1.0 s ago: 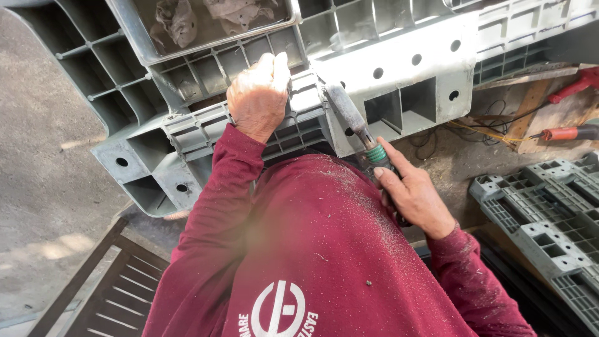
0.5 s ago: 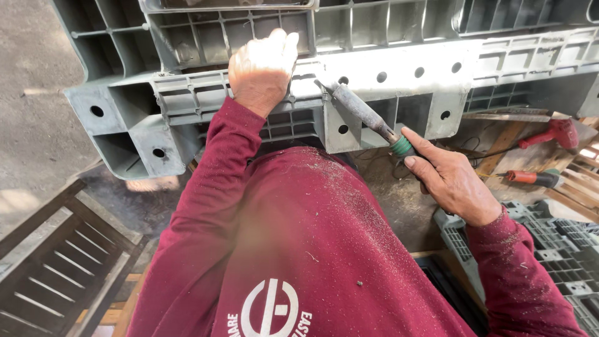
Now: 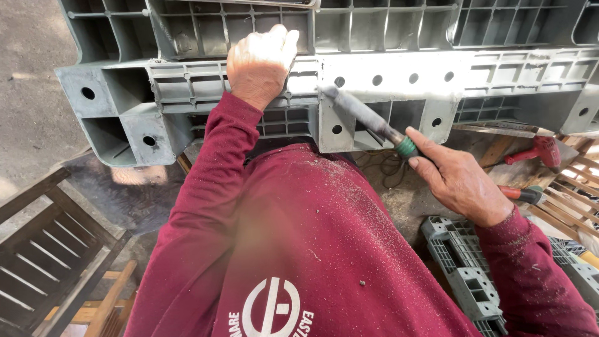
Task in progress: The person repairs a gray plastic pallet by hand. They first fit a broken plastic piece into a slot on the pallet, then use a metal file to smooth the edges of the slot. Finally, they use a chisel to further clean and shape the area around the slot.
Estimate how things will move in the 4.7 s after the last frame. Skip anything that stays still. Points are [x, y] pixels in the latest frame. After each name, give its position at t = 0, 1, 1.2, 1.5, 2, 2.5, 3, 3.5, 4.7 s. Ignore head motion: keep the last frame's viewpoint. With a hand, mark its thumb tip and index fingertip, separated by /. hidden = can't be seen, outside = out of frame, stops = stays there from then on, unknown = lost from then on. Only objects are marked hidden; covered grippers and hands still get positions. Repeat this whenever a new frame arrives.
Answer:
soldering iron with green and black handle: [389, 134] [367, 132] [361, 132] [363, 138] [364, 139] [373, 137] [376, 147] [375, 127] [330, 184]
left hand: [292, 39]/[285, 39] [301, 93]/[288, 53] [291, 111]/[286, 56] [288, 110]/[283, 66] [291, 112]/[285, 66] [291, 111]/[284, 65] [290, 109]/[285, 62] [289, 107]/[284, 65] [293, 112]/[288, 56]
right hand: [413, 161]/[409, 126] [380, 166]/[387, 132] [373, 168]/[381, 138] [373, 171]/[381, 139] [375, 169]/[382, 137] [389, 167]/[391, 134] [391, 178]/[394, 146] [385, 160]/[395, 125] [324, 218]/[341, 193]

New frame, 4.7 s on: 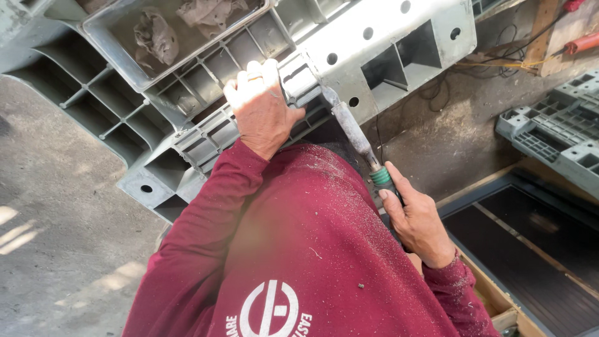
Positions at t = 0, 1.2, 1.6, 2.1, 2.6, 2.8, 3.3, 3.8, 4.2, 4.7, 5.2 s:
soldering iron with green and black handle: [371, 157] [356, 127] [362, 125] [364, 125] [361, 125] [360, 119] [366, 127] [382, 115] [381, 97] [385, 112] [374, 108]
right hand: [382, 191]/[386, 160] [367, 160]/[376, 126] [372, 158]/[381, 123] [372, 159]/[383, 121] [372, 159]/[383, 120] [369, 156]/[380, 118] [379, 164]/[386, 127] [407, 145]/[401, 109] [407, 124]/[401, 85] [412, 142]/[406, 105] [394, 137]/[394, 101]

